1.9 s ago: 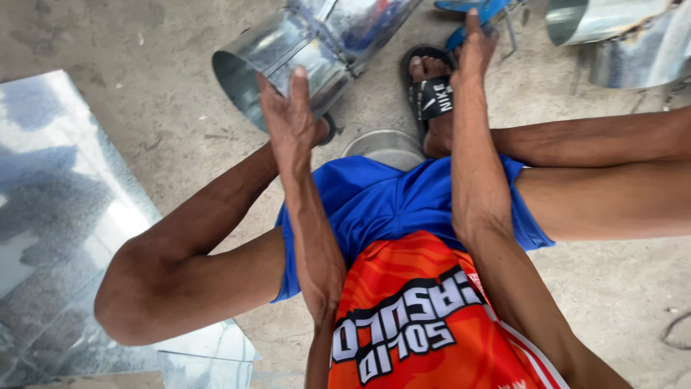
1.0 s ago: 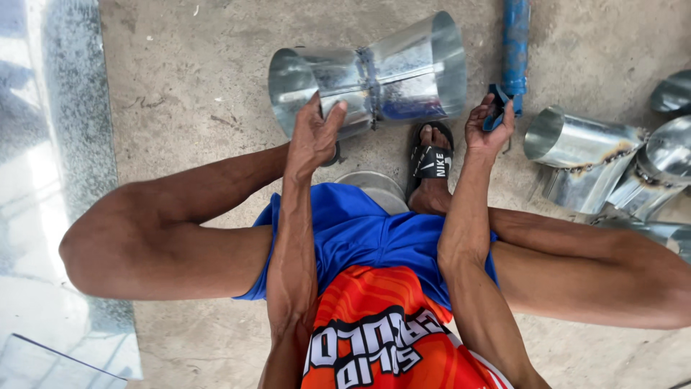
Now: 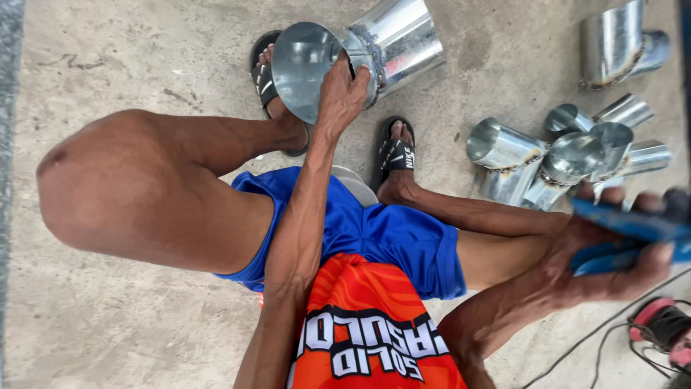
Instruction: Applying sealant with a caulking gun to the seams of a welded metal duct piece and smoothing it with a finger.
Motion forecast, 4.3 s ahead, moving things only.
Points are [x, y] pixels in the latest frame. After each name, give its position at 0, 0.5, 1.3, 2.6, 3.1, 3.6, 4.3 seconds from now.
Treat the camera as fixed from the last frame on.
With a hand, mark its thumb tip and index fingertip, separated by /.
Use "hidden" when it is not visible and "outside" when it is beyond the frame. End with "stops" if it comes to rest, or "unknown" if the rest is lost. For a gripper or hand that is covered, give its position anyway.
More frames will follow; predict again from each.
welded galvanized metal duct piece: [362, 59] [379, 57] [375, 49] [366, 53] stops
blue caulking gun with sealant cartridge: [669, 221] [530, 208] [483, 190] [466, 188] [467, 195] [469, 201] [464, 191]
left hand: [366, 71]/[365, 64] [387, 80]/[384, 67] [390, 75]/[387, 61] [388, 77]/[384, 58] stops
right hand: [666, 251]/[673, 208] [519, 295]/[512, 275] [474, 264]/[477, 267] [462, 266]/[470, 257] [466, 279]/[469, 267] [515, 289]/[466, 277] [459, 265]/[468, 268]

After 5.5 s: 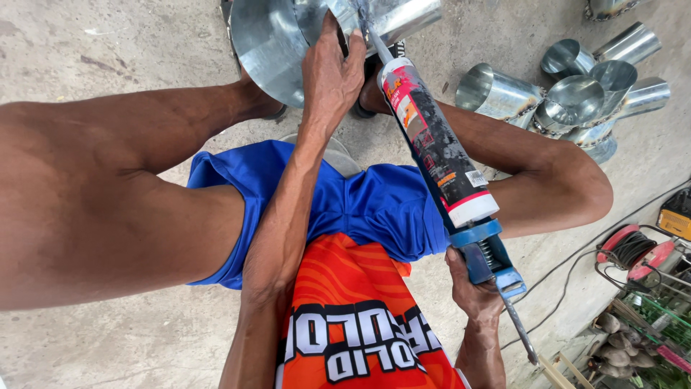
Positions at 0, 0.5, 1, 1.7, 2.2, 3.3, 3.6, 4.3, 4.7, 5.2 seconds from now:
welded galvanized metal duct piece: [337, 13] [340, 15] [341, 17] [343, 19] [344, 21] [346, 25] [346, 26] [343, 22] [360, 19] [355, 16]
blue caulking gun with sealant cartridge: [455, 178] [449, 170] [448, 179] [445, 181] [443, 182] [441, 184] [445, 184] [449, 183] [451, 200] [444, 180]
left hand: [357, 37]/[353, 24] [356, 38]/[352, 24] [356, 39]/[352, 21] [355, 39]/[353, 22] [357, 39]/[353, 27] [358, 38]/[353, 36] [358, 38]/[354, 30] [350, 36]/[344, 54] [322, 13]/[288, 37] [327, 13]/outside
right hand: [452, 256]/[459, 249] [444, 250]/[452, 252] [446, 255]/[454, 264] [443, 256]/[457, 264] [442, 256]/[457, 266] [438, 259]/[449, 273] [442, 260]/[445, 261] [448, 259]/[444, 259] [457, 271]/[448, 271] [450, 249]/[447, 250]

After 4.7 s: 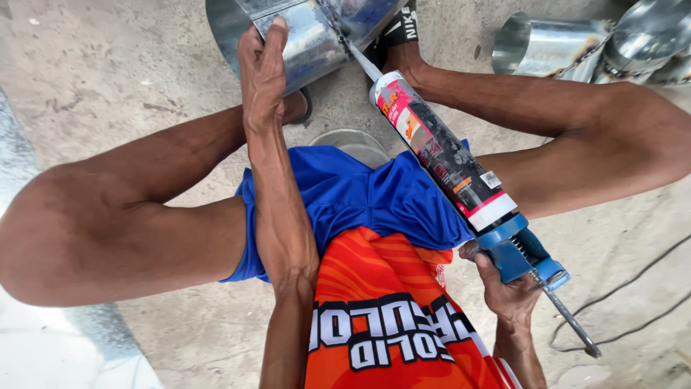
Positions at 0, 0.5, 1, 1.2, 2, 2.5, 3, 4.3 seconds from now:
welded galvanized metal duct piece: [318, 19] [323, 15] [333, 13] [335, 15] [337, 17] [338, 19] [339, 19] [335, 23]
blue caulking gun with sealant cartridge: [464, 182] [459, 159] [459, 155] [454, 162] [457, 163] [457, 164] stops
left hand: [279, 27]/[256, 58] [290, 23]/outside [299, 14]/[275, 47] [302, 14]/[295, 37] [304, 15]/[295, 43] [302, 14]/[301, 37] [303, 14]/[307, 29] [300, 16]/[310, 19]
right hand: [476, 258]/[469, 259] [472, 235]/[470, 236] [474, 235]/[472, 240] [465, 242]/[470, 234] [466, 243]/[469, 241] [467, 244]/[470, 239] [465, 242]/[468, 236] [462, 244]/[465, 235]

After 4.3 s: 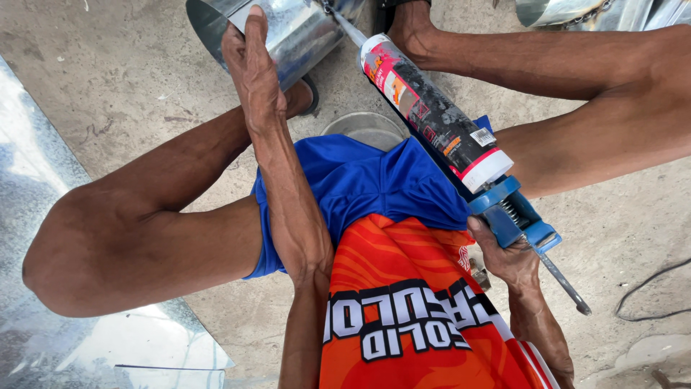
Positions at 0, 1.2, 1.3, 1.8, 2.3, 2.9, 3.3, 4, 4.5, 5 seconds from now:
welded galvanized metal duct piece: [294, 16] [292, 19] [295, 19] outside outside outside outside outside outside outside
blue caulking gun with sealant cartridge: [458, 143] [457, 140] [457, 141] outside outside outside outside [310, 23] stops
left hand: [254, 18]/[268, 17] [251, 22]/[256, 27] [249, 22]/[249, 7] [262, 49]/[240, 23] outside outside [274, 11]/[287, 10] [295, 17]/outside [292, 13]/outside [289, 11]/outside
right hand: [474, 228]/[478, 218] [474, 226]/[477, 221] [472, 225]/[477, 214] outside outside outside outside/[442, 9] outside outside outside

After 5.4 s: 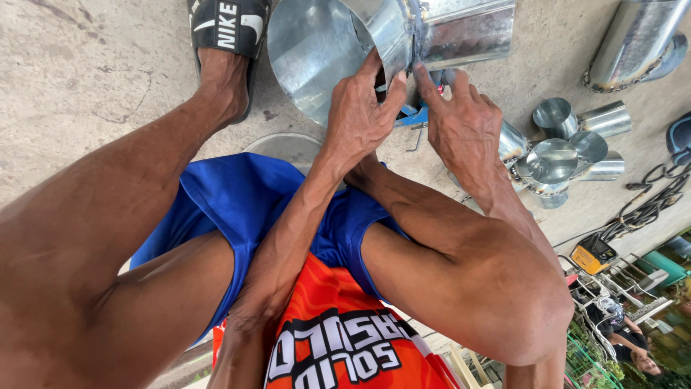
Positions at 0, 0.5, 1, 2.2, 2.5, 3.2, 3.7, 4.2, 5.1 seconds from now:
welded galvanized metal duct piece: [397, 30] [393, 28] [391, 32] [390, 34] [390, 36] [393, 36] [391, 38] [396, 41] [414, 48]
left hand: [400, 81]/[400, 51] [399, 81]/[397, 47] [397, 81]/[397, 49] [392, 77]/[393, 47] [390, 73]/[392, 49] [391, 71]/[393, 58] [392, 70]/[395, 60] [395, 64]/[394, 50] [412, 66]/[385, 85]
right hand: [446, 98]/[423, 68] [456, 79]/[419, 43] [448, 89]/[417, 57] [446, 96]/[413, 67] [441, 98]/[428, 53] [423, 88]/[420, 41] [425, 101]/[418, 62] [437, 116]/[413, 77] [422, 98]/[417, 62]

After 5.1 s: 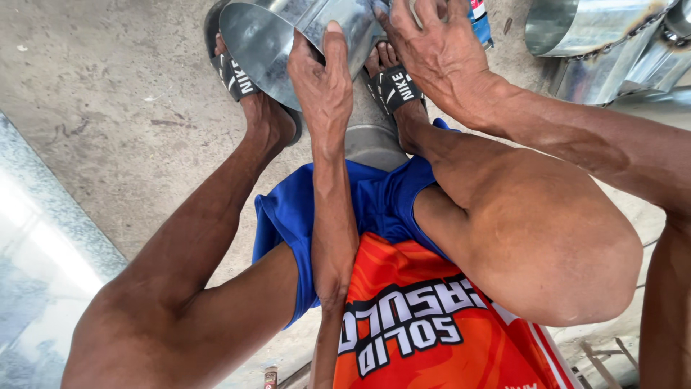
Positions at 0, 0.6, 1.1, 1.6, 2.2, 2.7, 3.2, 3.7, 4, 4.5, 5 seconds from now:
welded galvanized metal duct piece: [329, 15] [336, 2] outside outside outside outside outside outside outside outside outside
left hand: [334, 34]/[327, 65] [324, 26]/[330, 29] [333, 23]/[327, 59] [331, 26]/[326, 55] [330, 30]/[317, 71] [327, 30]/[327, 58] [330, 29]/[315, 71] [313, 26]/[293, 22] [319, 28]/[312, 58] [318, 34]/[286, 27] [317, 27]/[309, 27]
right hand: [408, 40]/[380, 10] [414, 47]/[385, 2] [403, 45]/[384, 0] [398, 45]/outside [397, 62]/[387, 17] [387, 53]/[378, 1] [400, 61]/[385, 11] [401, 44]/[386, 3] [406, 51]/[396, 10] [384, 57]/[387, 11] [377, 43]/[375, 3]

